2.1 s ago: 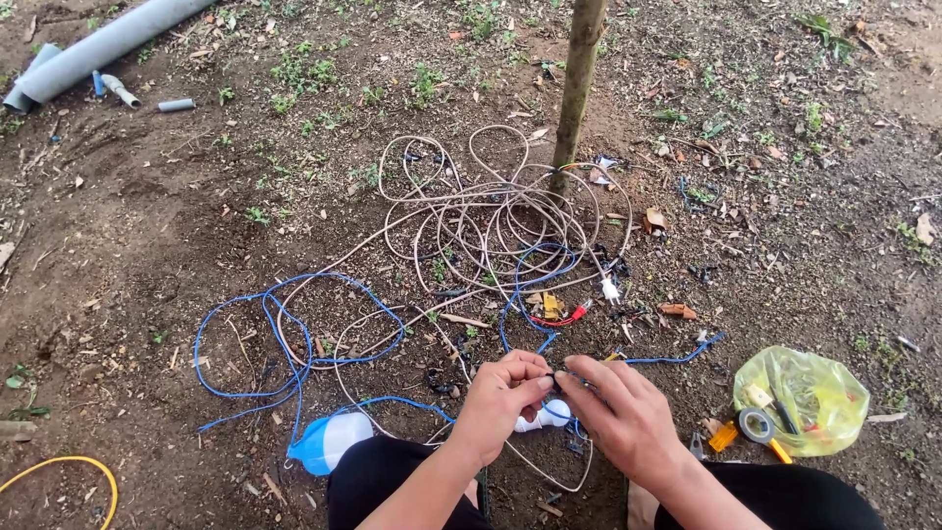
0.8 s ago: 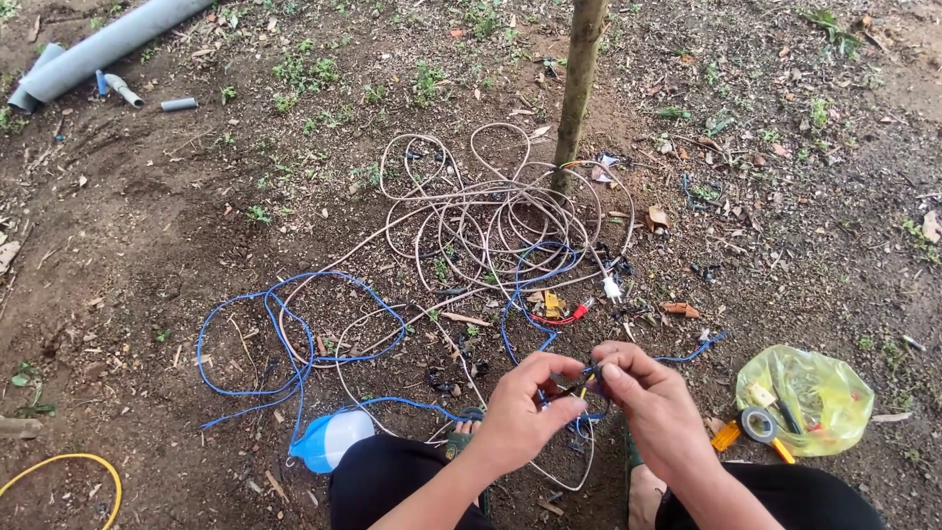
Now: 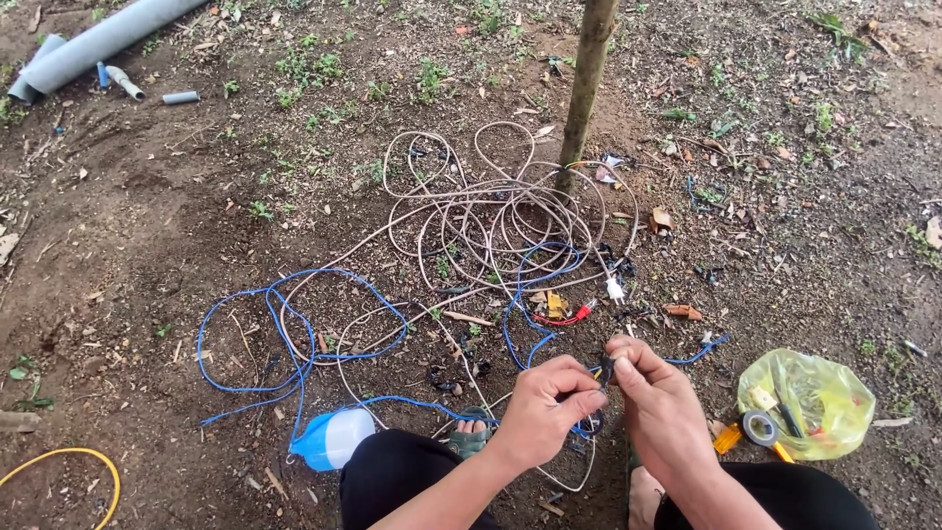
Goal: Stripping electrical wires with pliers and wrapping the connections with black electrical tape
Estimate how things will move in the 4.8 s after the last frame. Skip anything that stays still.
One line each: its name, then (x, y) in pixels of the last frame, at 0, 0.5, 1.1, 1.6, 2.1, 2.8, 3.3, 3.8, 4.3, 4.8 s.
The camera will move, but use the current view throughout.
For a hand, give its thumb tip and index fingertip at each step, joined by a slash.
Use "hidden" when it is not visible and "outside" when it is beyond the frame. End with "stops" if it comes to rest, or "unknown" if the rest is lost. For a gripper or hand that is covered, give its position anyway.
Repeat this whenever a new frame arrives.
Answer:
blue and yellow wires with taped splice: (595, 383) (580, 398) (578, 388) (572, 382) (560, 373) (570, 379) (575, 387) (581, 403) stops
left hand: (601, 402)/(602, 402) (574, 403)/(581, 402) (564, 392)/(566, 394) (558, 383)/(567, 350) (531, 353)/(547, 331) (554, 398)/(555, 391) (571, 403)/(567, 387) (568, 412)/(573, 415) (572, 408)/(575, 394) (571, 414)/(575, 432)
right hand: (618, 363)/(609, 360) (660, 341)/(652, 327) (597, 389)/(575, 388) (634, 363)/(626, 335) (576, 385)/(570, 376) (609, 390)/(588, 370) (596, 397)/(585, 387) (592, 398)/(583, 407) stops

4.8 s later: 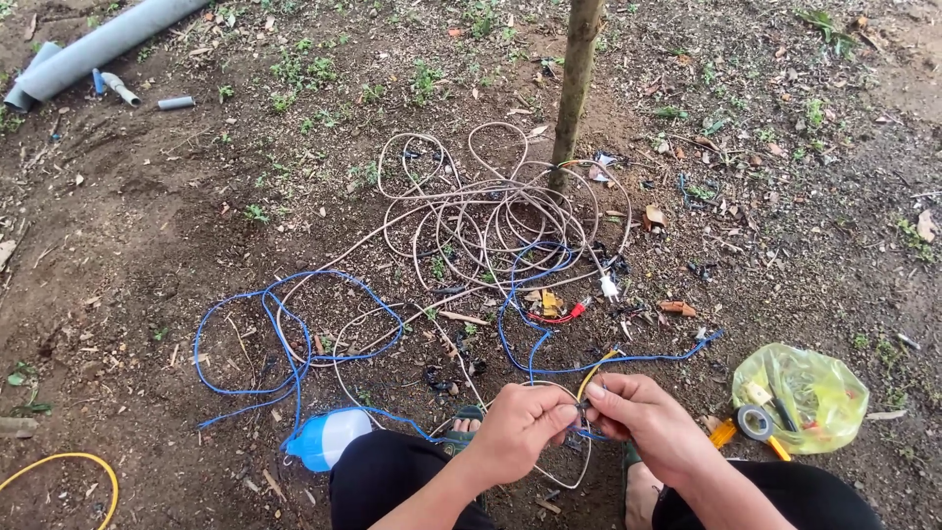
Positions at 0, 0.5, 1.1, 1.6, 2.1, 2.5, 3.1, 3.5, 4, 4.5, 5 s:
blue and yellow wires with taped splice: (581, 406) (576, 403) (574, 401) (573, 407) (573, 402) (577, 412) (572, 401) stops
left hand: (570, 412)/(574, 431) (564, 407)/(568, 430) (566, 412)/(556, 428) (564, 415)/(558, 430) (563, 411)/(567, 424) (566, 421)/(567, 421) (560, 412)/(564, 411) (559, 388)/(561, 365) (582, 422)/(571, 404) (570, 408)/(568, 407) (571, 411)/(566, 408)
right hand: (590, 392)/(583, 407) (591, 406)/(584, 398) (585, 411)/(580, 401) (586, 409)/(579, 401) (588, 409)/(579, 399) (595, 413)/(588, 413) (589, 407)/(582, 399) (590, 403)/(579, 405) (585, 391)/(572, 392) (584, 406)/(574, 396) (584, 405)/(576, 395)

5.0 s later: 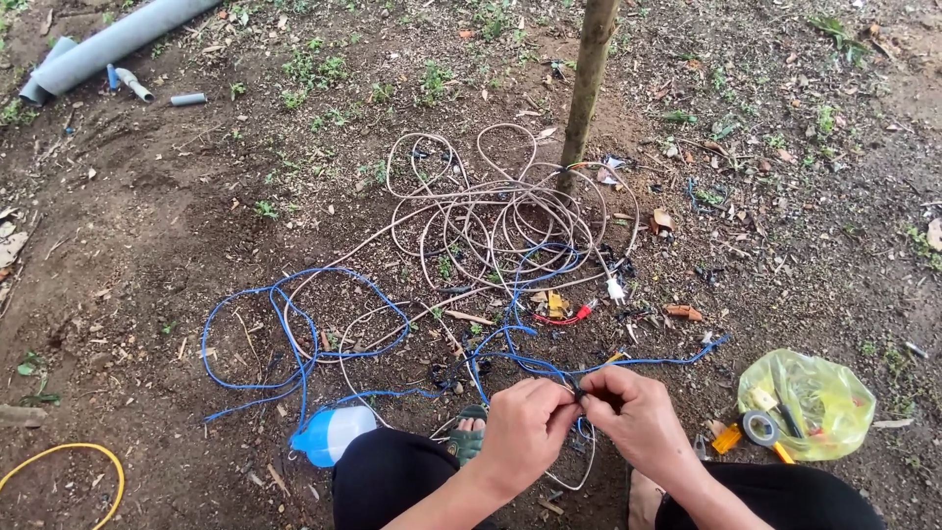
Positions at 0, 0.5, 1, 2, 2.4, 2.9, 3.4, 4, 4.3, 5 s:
left hand: (575, 410)/(570, 407) (575, 410)/(567, 410) (573, 410)/(567, 410) (578, 416)/(571, 417) (575, 411)/(579, 388) (572, 416)/(580, 383) (570, 419)/(585, 397) (569, 408)/(580, 382) (565, 407)/(570, 379) (569, 402)/(555, 404)
right hand: (588, 404)/(580, 394) (587, 410)/(581, 397) (587, 409)/(583, 401) (591, 410)/(585, 403) (594, 403)/(586, 393) (581, 404)/(580, 405) (581, 397)/(578, 400) (591, 388)/(577, 373) (583, 391)/(576, 408) (580, 401)/(575, 415)

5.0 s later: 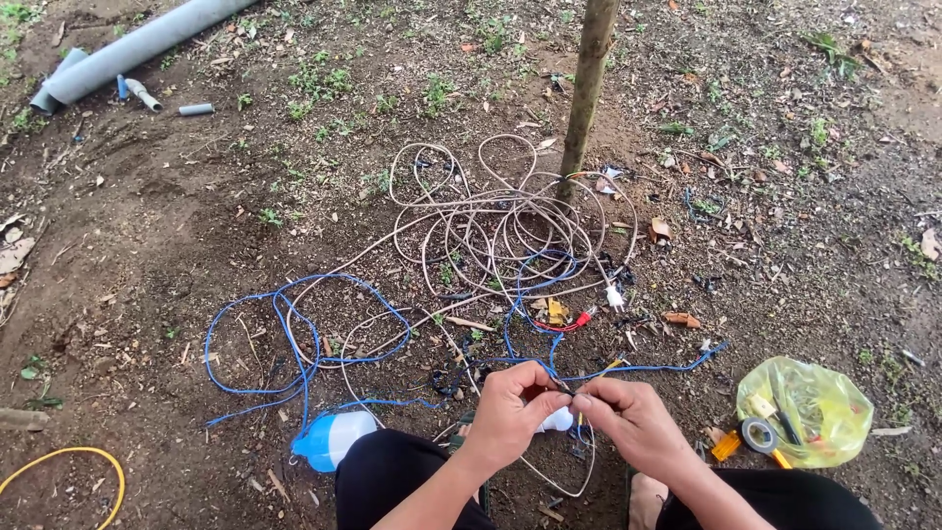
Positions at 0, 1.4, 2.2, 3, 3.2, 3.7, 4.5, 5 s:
blue and yellow wires with taped splice: (568, 392) (571, 395) (584, 389) (588, 381) (589, 382) (593, 382) (577, 389) (577, 387)
left hand: (568, 402)/(554, 405) (562, 395)/(563, 411) (573, 397)/(577, 391) (578, 398)/(577, 395) (580, 397)/(580, 390) (582, 408)/(587, 385) (583, 417)/(580, 409) (567, 399)/(578, 390)
right hand: (578, 402)/(574, 416) (589, 404)/(582, 395) (587, 410)/(588, 390) (600, 374)/(595, 378) (595, 372)/(593, 379) (597, 367)/(595, 373) (581, 402)/(580, 404) (592, 397)/(590, 405)

